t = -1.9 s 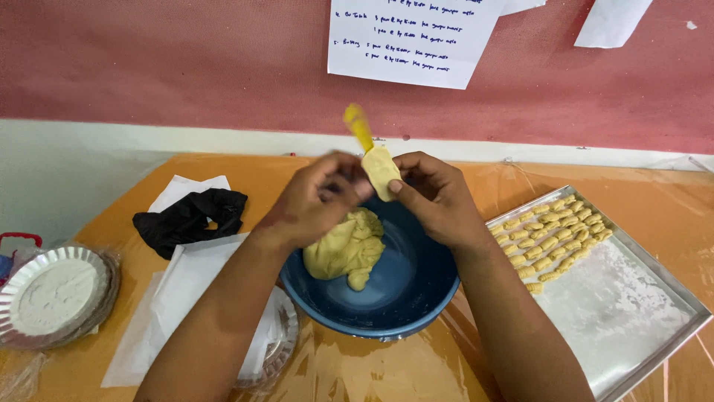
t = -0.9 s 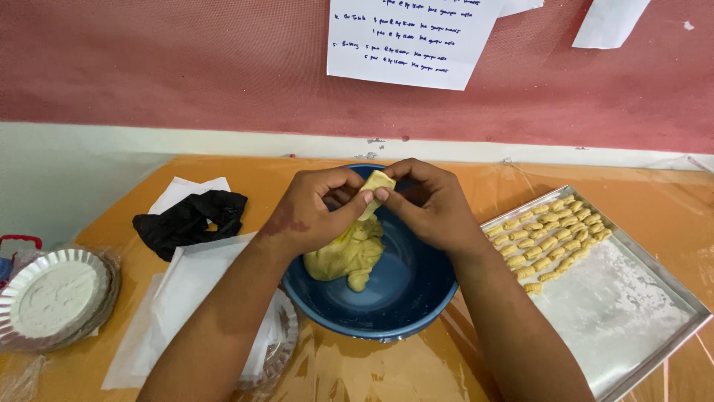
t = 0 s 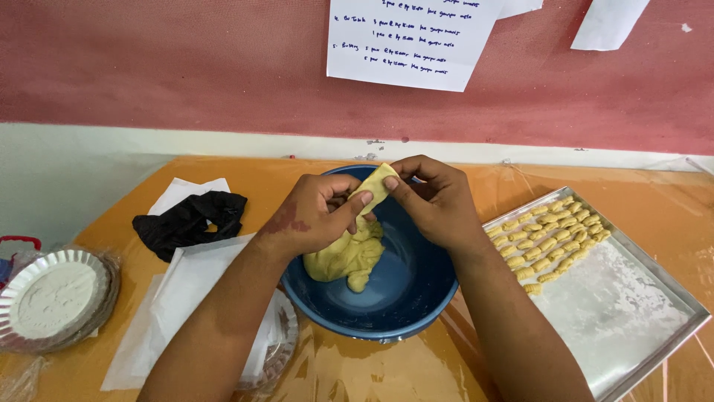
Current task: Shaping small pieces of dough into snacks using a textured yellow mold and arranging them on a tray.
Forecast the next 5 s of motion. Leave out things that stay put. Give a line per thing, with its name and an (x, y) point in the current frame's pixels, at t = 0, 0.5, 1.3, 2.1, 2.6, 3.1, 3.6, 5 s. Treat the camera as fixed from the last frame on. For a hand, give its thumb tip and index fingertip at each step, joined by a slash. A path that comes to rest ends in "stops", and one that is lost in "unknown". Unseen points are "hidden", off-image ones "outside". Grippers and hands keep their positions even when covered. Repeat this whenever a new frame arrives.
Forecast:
yellow ridged plastic mold: (366, 194) (366, 190) (368, 179) (370, 191) (367, 165) (377, 185) (377, 182) (382, 188)
small dough piece: (375, 186) (379, 182) (382, 170) (385, 186) (378, 150) (385, 169) (386, 166) (397, 159)
left hand: (368, 194)/(370, 211) (369, 192)/(371, 211) (363, 183)/(361, 205) (366, 191)/(359, 213) (348, 191)/(372, 188) (362, 213)/(383, 183) (365, 216)/(382, 186) (365, 221)/(382, 190)
right hand: (384, 177)/(383, 171) (379, 184)/(378, 172) (399, 169)/(392, 161) (421, 165)/(383, 173) (429, 151)/(388, 156) (366, 203)/(372, 170) (386, 178)/(391, 147) (406, 159)/(410, 154)

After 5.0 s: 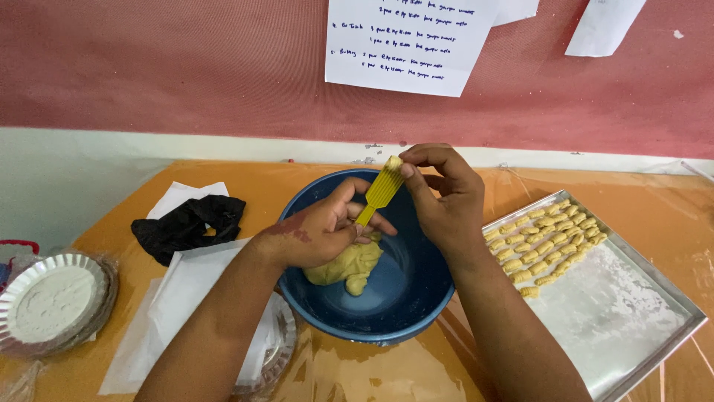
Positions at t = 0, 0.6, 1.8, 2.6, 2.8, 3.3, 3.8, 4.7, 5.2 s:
yellow ridged plastic mold: (380, 192) (383, 189) (363, 153) (368, 156) (369, 157) (370, 157) (337, 144) (331, 157) (339, 174)
small dough piece: (395, 164) (405, 154) (557, 187) hidden hidden hidden hidden hidden (538, 308)
small dough lump: (355, 285) (355, 285) (355, 285) (355, 285) (355, 285) (355, 285) (355, 285) (351, 258) (367, 193)
left hand: (364, 225)/(380, 194) (363, 223)/(379, 193) (356, 195)/(358, 166) (358, 194)/(363, 169) (357, 196)/(363, 169) (361, 195)/(367, 171) (322, 188)/(344, 154) (337, 187)/(341, 163) (360, 192)/(361, 183)
right hand: (404, 164)/(408, 159) (408, 161)/(403, 140) (551, 193)/(555, 178) (544, 316)/(538, 307) (542, 311)/(537, 307) (540, 317)/(530, 308) (420, 280)/(392, 282) (362, 270)/(340, 257) (361, 208)/(375, 185)

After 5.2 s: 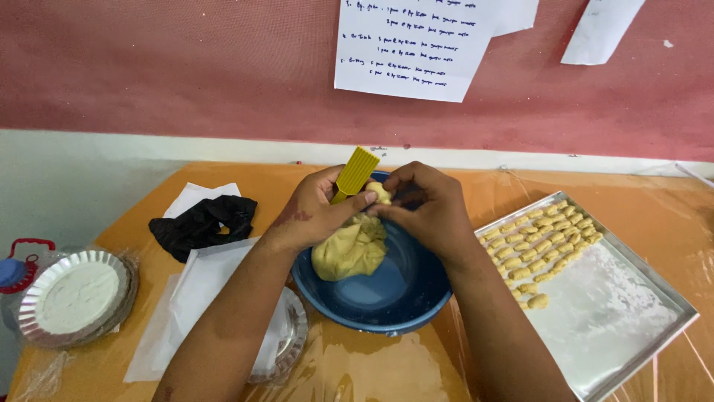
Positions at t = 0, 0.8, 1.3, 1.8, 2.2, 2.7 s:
right hand: (372, 209)/(386, 187) (375, 202)/(375, 175) (372, 204)/(367, 187) (376, 203)/(373, 188) (381, 193)/(377, 182) (377, 200)/(372, 191)

